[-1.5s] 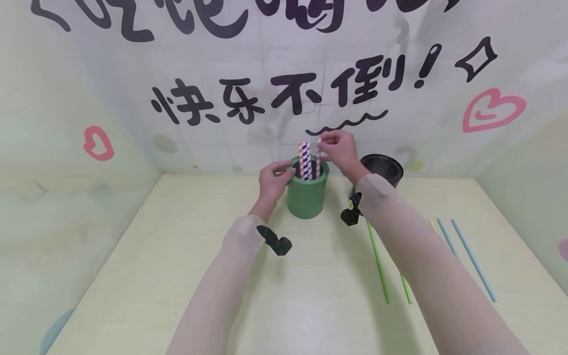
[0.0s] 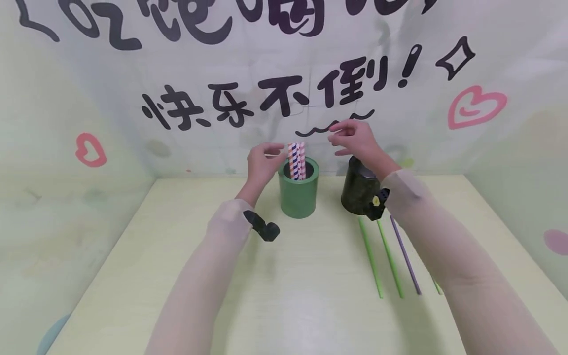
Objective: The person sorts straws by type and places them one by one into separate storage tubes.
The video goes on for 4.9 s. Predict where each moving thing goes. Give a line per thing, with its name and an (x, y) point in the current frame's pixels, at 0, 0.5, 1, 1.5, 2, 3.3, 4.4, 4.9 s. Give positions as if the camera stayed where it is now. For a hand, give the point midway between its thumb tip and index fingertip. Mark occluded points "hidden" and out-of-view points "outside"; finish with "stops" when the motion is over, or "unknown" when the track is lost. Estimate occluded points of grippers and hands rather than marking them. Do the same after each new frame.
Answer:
blue straw: (464, 253) (464, 253) (464, 253) (464, 253) (464, 253) (461, 250) (464, 249) (467, 232)
left hand: (279, 151) (329, 146) (348, 160) stops
right hand: (322, 135) (383, 143) (435, 169) (446, 200) (445, 213) (438, 218) (441, 218) (445, 199)

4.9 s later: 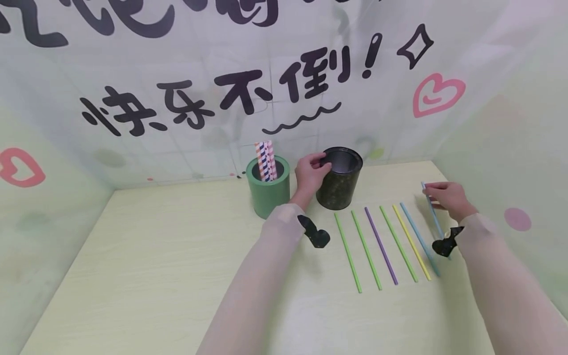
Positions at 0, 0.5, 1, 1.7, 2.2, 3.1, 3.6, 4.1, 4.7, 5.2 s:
blue straw: (436, 219) (416, 180) (387, 157) (363, 121) (351, 137) (336, 157) stops
right hand: (414, 188) (399, 148) (375, 120) (361, 84) (345, 109) (328, 145) (326, 144) (329, 143) (364, 147) (389, 175)

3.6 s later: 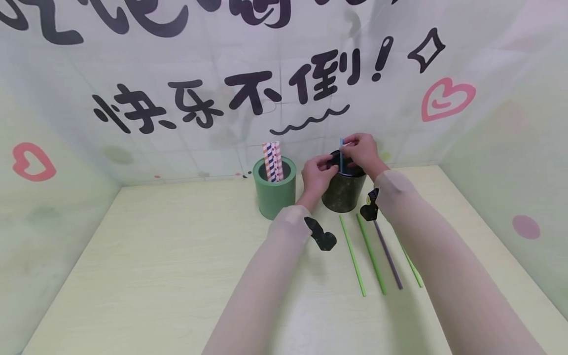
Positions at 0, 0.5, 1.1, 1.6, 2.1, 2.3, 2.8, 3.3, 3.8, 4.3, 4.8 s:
blue straw: (428, 246) (428, 246) (428, 246) (428, 246) (428, 246) (428, 246) (426, 244) (430, 245) (431, 245) (437, 243) (427, 215)
right hand: (333, 146) (336, 144) (371, 150) (396, 179) (404, 203) (404, 207) (401, 210) (400, 211) (401, 210) (406, 206) (401, 177)

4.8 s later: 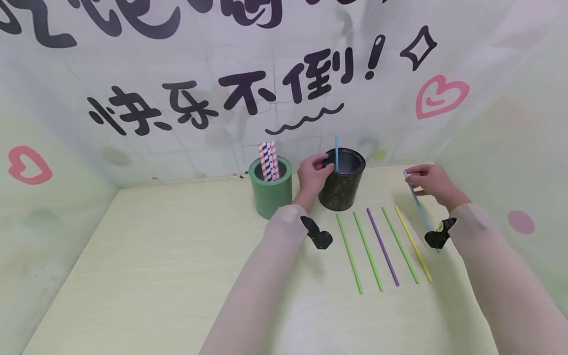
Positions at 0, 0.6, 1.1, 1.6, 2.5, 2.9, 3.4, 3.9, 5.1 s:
blue straw: (422, 212) (400, 171) (379, 139) (361, 117) (345, 149) (342, 155) stops
right hand: (396, 175) (380, 135) (367, 102) (352, 79) (337, 128) (335, 139) (333, 140) (336, 139) (387, 192)

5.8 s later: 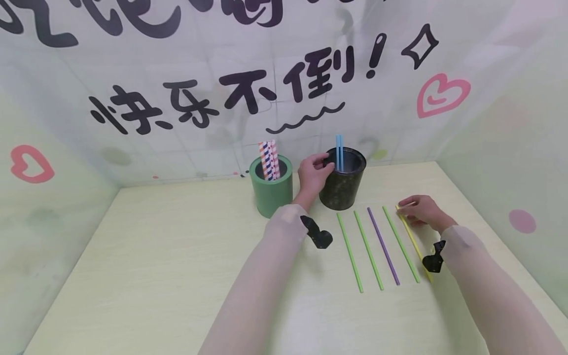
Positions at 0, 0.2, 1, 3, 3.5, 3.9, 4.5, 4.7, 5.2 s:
yellow straw: (414, 243) (413, 243) (415, 242) (401, 178) (378, 146) (363, 124) (356, 133) (355, 140) (350, 152)
right hand: (390, 209) (389, 210) (391, 209) (381, 141) (363, 108) (353, 84) (349, 100) (347, 112) (342, 134)

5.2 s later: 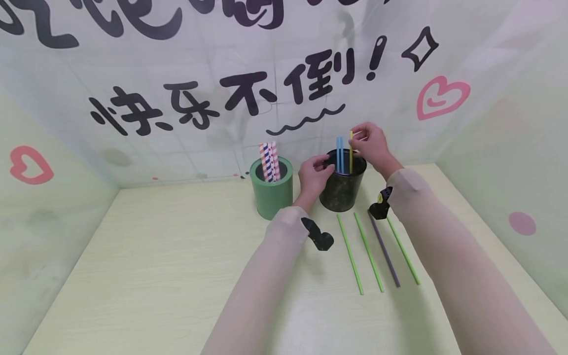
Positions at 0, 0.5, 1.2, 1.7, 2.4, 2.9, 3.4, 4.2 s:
right hand: (342, 136) (338, 140) (338, 139) (351, 141) (367, 170) (374, 195) (378, 208) (375, 213)

